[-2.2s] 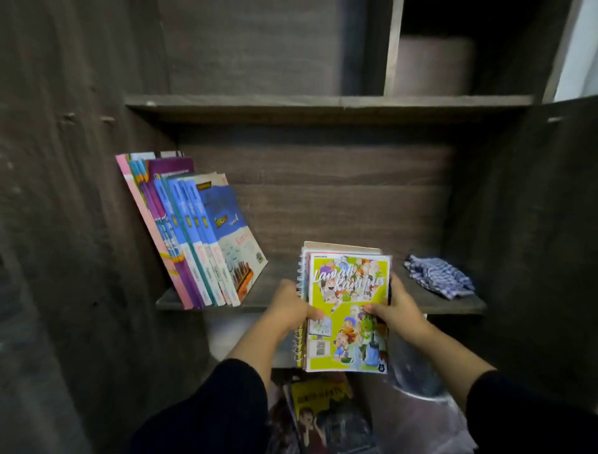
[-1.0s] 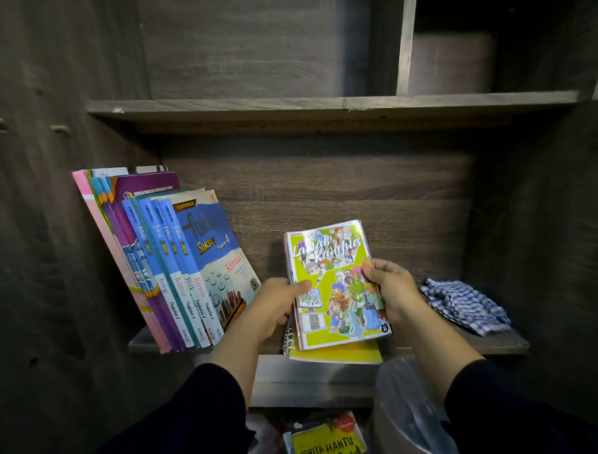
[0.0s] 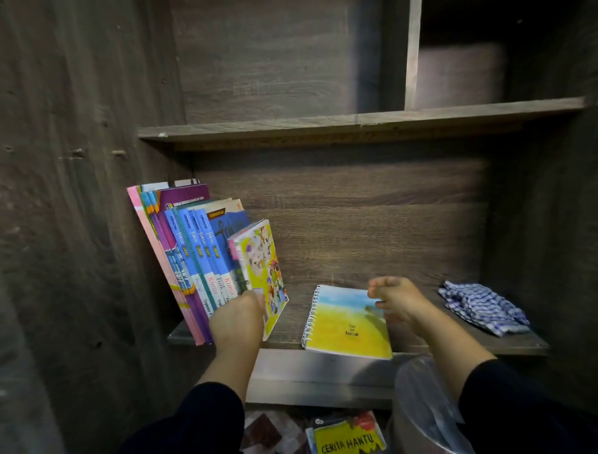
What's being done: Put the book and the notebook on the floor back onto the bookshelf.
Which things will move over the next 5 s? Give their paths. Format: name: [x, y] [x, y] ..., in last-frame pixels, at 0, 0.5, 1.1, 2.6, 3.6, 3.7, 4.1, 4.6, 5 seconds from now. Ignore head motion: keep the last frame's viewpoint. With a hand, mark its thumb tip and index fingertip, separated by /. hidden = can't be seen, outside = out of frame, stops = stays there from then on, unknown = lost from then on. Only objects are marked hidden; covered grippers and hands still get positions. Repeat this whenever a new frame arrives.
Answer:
yellow-green Lawak Kampus comic books: [260, 276] [255, 272] [241, 273] stops
yellow and blue spiral notebooks: [348, 322] [348, 322] [345, 319] [304, 268] [274, 285] [276, 285] [278, 286] [270, 282] [259, 281]
left hand: [261, 297]/[251, 304] [281, 324]/[286, 307] [292, 313]/[294, 311] [289, 291]/[284, 288] [279, 298]/[251, 306] [277, 308]/[249, 320] [277, 320]/[255, 326] [279, 301]/[252, 316] [239, 246]/[232, 242]
right hand: [368, 291]/[366, 285] [364, 297]/[360, 293] [388, 318]/[385, 322] [369, 282]/[368, 272] [360, 324]/[357, 324] [360, 324]/[355, 324] [323, 332]/[319, 324] [289, 315]/[297, 318] [281, 313]/[285, 303]

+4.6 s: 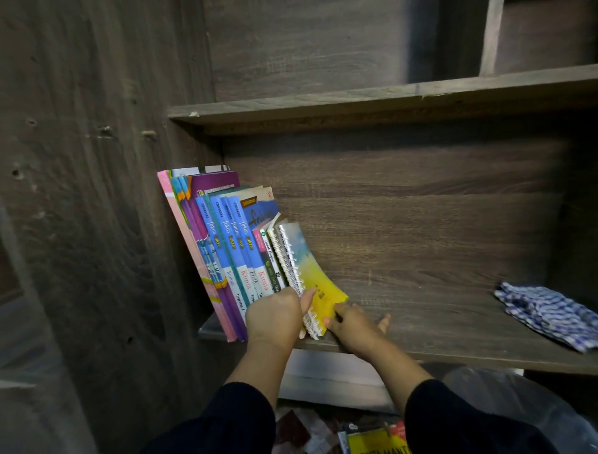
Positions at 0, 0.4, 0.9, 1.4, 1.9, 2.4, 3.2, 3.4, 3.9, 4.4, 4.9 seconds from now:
yellow and blue spiral notebooks: [310, 279] [300, 278] [306, 278] [305, 276] [314, 281] [295, 265] stops
Cerita Hantu books: [376, 441] [376, 441] [376, 441] [376, 441] [376, 441] [376, 441] outside outside outside outside [411, 373]
Newsflash comic books: hidden hidden hidden hidden hidden hidden hidden hidden [389, 395] [409, 437] [426, 404]
left hand: [317, 299]/[288, 314] [276, 237]/[268, 233] [289, 253]/[290, 245] [290, 274]/[285, 279] [303, 280]/[298, 284] [369, 357]/[351, 356] outside outside outside outside [387, 378]/[388, 369]
right hand: [326, 314]/[334, 317] [317, 311]/[321, 300] [315, 311]/[318, 297] [315, 310]/[316, 295] [326, 320]/[322, 310] [391, 381]/[388, 395] outside outside outside outside [449, 390]/[447, 378]

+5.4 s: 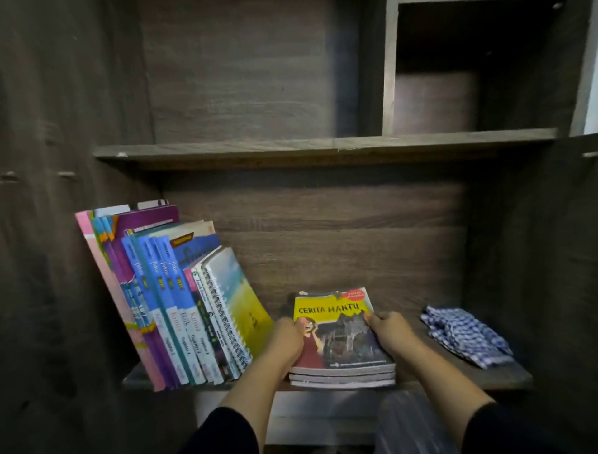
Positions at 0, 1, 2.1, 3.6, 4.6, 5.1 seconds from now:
Cerita Hantu books: [338, 331] [335, 318] [270, 298] [244, 308] [246, 317] [244, 299]
Newsflash comic books: [342, 381] [328, 372] [328, 372] [328, 372] [328, 372] [333, 360]
left hand: [298, 318]/[301, 332] [307, 328]/[315, 309] [267, 312]/[249, 307] [214, 284]/[224, 249] [237, 276]/[243, 260] [305, 353]/[301, 357]
right hand: [364, 314]/[369, 333] [373, 308]/[372, 302] [269, 366]/[270, 330] [259, 368]/[258, 333] [273, 348]/[272, 325] [370, 345]/[371, 345]

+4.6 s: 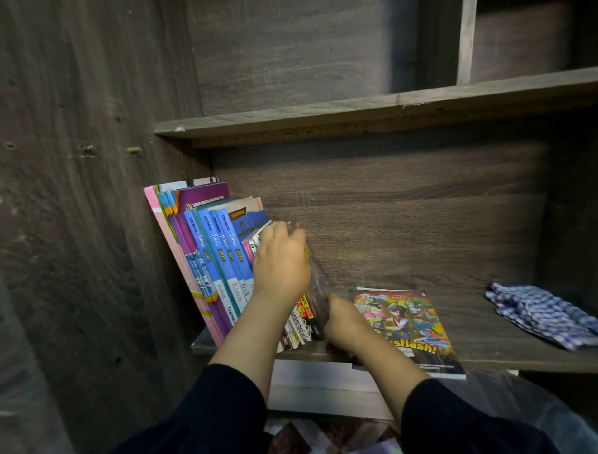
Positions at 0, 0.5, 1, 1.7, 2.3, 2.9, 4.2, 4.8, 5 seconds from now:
Cerita Hantu books: [311, 286] [302, 302] stops
Newsflash comic books: [407, 330] [405, 330] [413, 289] [371, 273] [322, 266] [313, 268] [312, 270] [314, 275] [314, 276]
left hand: [294, 248]/[299, 232] [363, 326]/[358, 330] [374, 287]/[370, 284] [344, 272]/[335, 267] [320, 272]/[305, 273] [307, 274]/[293, 287] [303, 265]/[293, 276] [297, 272]/[288, 286] [297, 272]/[288, 286]
right hand: [330, 320]/[326, 299] [432, 321]/[432, 321] [426, 284]/[422, 281] [364, 320]/[373, 313] [319, 332]/[334, 290] [314, 335]/[326, 290] [323, 341]/[309, 305] [336, 342]/[321, 312] [344, 336]/[325, 312]

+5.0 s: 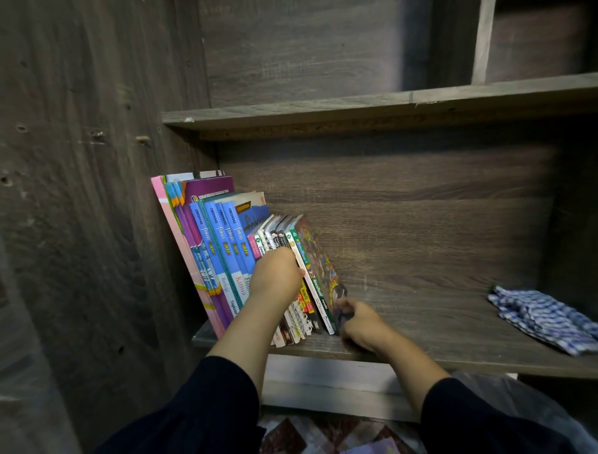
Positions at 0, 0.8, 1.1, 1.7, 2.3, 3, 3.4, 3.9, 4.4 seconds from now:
purple and green novel: [376, 447] [376, 447] [376, 447] outside outside outside [446, 343] [417, 307] [354, 259]
dark blue Oxford dictionary: hidden hidden hidden hidden [376, 426] [408, 417] [422, 380] [451, 304] [451, 304]
left hand: [301, 268]/[292, 282] [354, 439]/[346, 435] outside outside outside outside/[374, 444] [416, 318]/[413, 335] [388, 292]/[386, 297] [352, 268]/[336, 255]
right hand: [345, 334]/[327, 310] [394, 429]/[392, 437] outside outside outside/[388, 445] outside/[407, 441] [470, 350]/[446, 333] [432, 282]/[424, 300] [421, 293]/[419, 299]

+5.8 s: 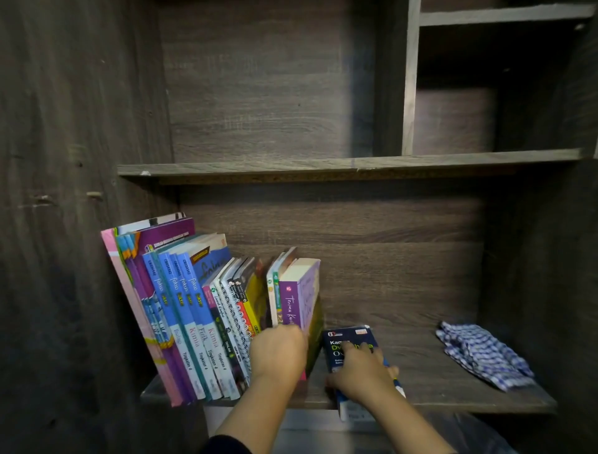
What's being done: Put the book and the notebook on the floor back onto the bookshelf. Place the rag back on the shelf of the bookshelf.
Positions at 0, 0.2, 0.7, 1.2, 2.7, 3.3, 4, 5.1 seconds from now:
Newsflash comic books: [277, 290] [260, 305] stops
purple and green novel: [301, 314] [287, 312] [281, 310] [285, 318] stops
dark blue Oxford dictionary: [360, 367] [358, 363] [343, 346] [312, 326] [309, 316] [318, 329] stops
blue and white checkered rag: [485, 355] [485, 355] [485, 355] [485, 355] [485, 355] [471, 348] [417, 348] [360, 280]
left hand: [299, 333]/[291, 337] [288, 343]/[294, 337] [298, 355]/[303, 352] [309, 356]/[308, 355] [320, 327]/[321, 338] [392, 345]/[397, 342] [425, 352]/[423, 340] [306, 274]/[330, 258]
right hand: [332, 376]/[341, 347] [331, 374]/[349, 343] [331, 355]/[356, 320] [312, 365]/[322, 310] [365, 356]/[359, 327] [484, 375]/[488, 368] [454, 332]/[449, 342] [387, 283]/[381, 269]

